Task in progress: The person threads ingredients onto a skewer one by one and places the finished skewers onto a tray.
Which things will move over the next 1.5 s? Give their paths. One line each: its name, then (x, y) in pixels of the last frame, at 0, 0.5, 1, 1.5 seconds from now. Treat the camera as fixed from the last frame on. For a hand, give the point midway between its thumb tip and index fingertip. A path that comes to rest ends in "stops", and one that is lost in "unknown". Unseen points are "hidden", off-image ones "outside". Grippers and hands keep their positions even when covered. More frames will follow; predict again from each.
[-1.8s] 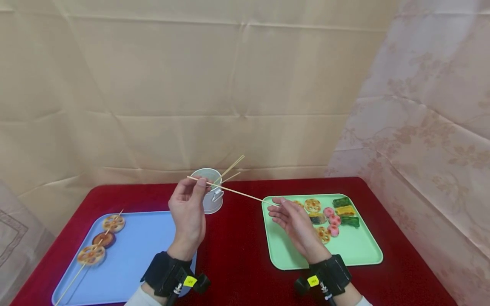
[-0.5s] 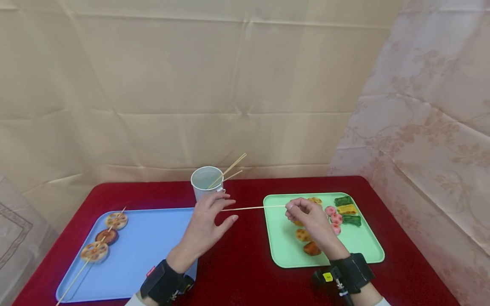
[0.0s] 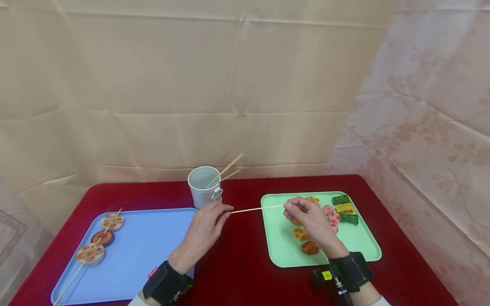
right hand: (286, 206) (289, 196) (296, 193) unknown

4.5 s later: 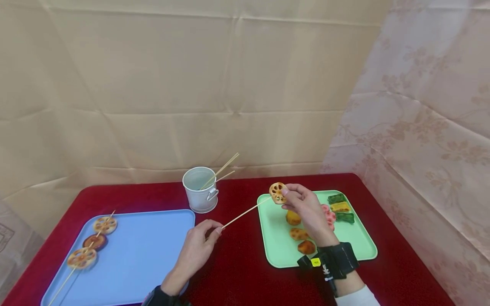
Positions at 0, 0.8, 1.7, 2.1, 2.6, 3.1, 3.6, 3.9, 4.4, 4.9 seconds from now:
bamboo skewer: (240, 216) (242, 216) (247, 213) (251, 211) (251, 212) (252, 212) (252, 212) (253, 212) (253, 213) (247, 209)
lotus root slice: (278, 193) (272, 197) (271, 196) (268, 199) (263, 202) (256, 208) (252, 212) (249, 214) (246, 217) (240, 214)
left hand: (223, 228) (224, 230) (233, 224) (237, 223) (237, 224) (238, 225) (238, 225) (239, 225) (240, 225) (233, 222)
right hand: (283, 188) (278, 193) (278, 194) (275, 197) (269, 201) (261, 207) (257, 210) (254, 213) (252, 216) (270, 203)

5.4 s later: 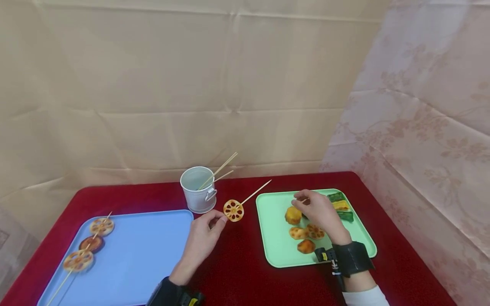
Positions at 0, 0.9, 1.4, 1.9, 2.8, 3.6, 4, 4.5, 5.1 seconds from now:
bamboo skewer: (240, 206) (239, 206) (240, 206) (245, 209) (248, 212) (250, 214) stops
lotus root slice: (234, 211) (233, 211) (233, 211) (238, 215) (241, 218) (241, 220) stops
yellow corn cob piece: (293, 215) (294, 214) (290, 203) (293, 196) (288, 193) (286, 192) (286, 193) (277, 197) (263, 206)
left hand: (227, 219) (227, 219) (227, 220) (231, 222) (233, 225) (234, 227) stops
right hand: (293, 200) (292, 215) (290, 200) (288, 191) (287, 189) (286, 187) (285, 190) (277, 194) (263, 203)

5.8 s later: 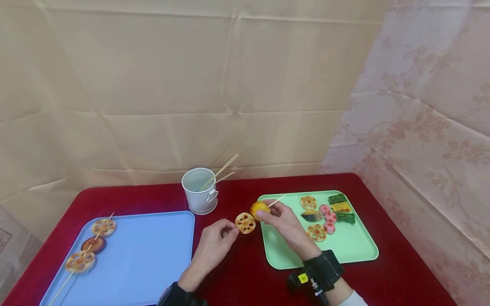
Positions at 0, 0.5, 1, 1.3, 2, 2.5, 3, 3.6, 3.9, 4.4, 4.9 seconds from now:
bamboo skewer: (253, 217) (254, 216) (252, 214) (250, 213) (240, 212) stops
lotus root slice: (245, 223) (245, 222) (244, 220) (242, 220) (231, 218) stops
yellow corn cob piece: (260, 211) (260, 211) (258, 209) (257, 208) (246, 206) stops
pale piece with orange grill marks: (298, 235) (298, 235) (298, 235) (298, 235) (298, 235) (298, 235) (297, 234) (296, 232) (294, 226) (289, 209) (280, 202)
left hand: (238, 230) (238, 230) (237, 228) (235, 227) (225, 226) stops
right hand: (259, 207) (258, 208) (264, 204) (273, 200) (293, 220) (294, 233) (296, 233) (298, 233) (294, 225) (285, 206) (281, 194)

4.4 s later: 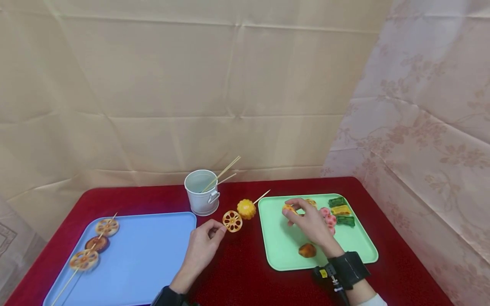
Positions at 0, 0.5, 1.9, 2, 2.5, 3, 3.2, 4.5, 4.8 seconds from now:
bamboo skewer: (240, 214) (240, 215) (245, 220) (245, 220) (245, 220) (247, 220) (247, 220) (246, 220) (244, 216)
yellow corn cob piece: (247, 209) (246, 209) (251, 215) (251, 215) (252, 215) (253, 216) (254, 216) (252, 216) (249, 212)
pale piece with orange grill marks: (289, 210) (281, 203) (279, 196) (278, 196) (272, 200) (265, 205) (264, 206) (264, 206) (260, 202)
right hand: (285, 207) (282, 195) (281, 192) (280, 192) (274, 197) (268, 203) (266, 205) (266, 205) (277, 199)

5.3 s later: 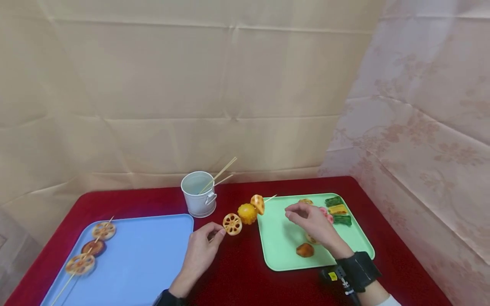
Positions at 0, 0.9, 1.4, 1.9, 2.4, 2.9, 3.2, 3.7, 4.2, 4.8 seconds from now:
brown roasted meat piece: (305, 250) (304, 250) (304, 249) (294, 237) (290, 221) (282, 207) (281, 203) (280, 199) (278, 199) (269, 205)
right hand: (287, 212) (297, 246) (299, 253) (291, 236) (284, 212) (280, 197) (279, 193) (280, 192) (279, 192) (271, 200)

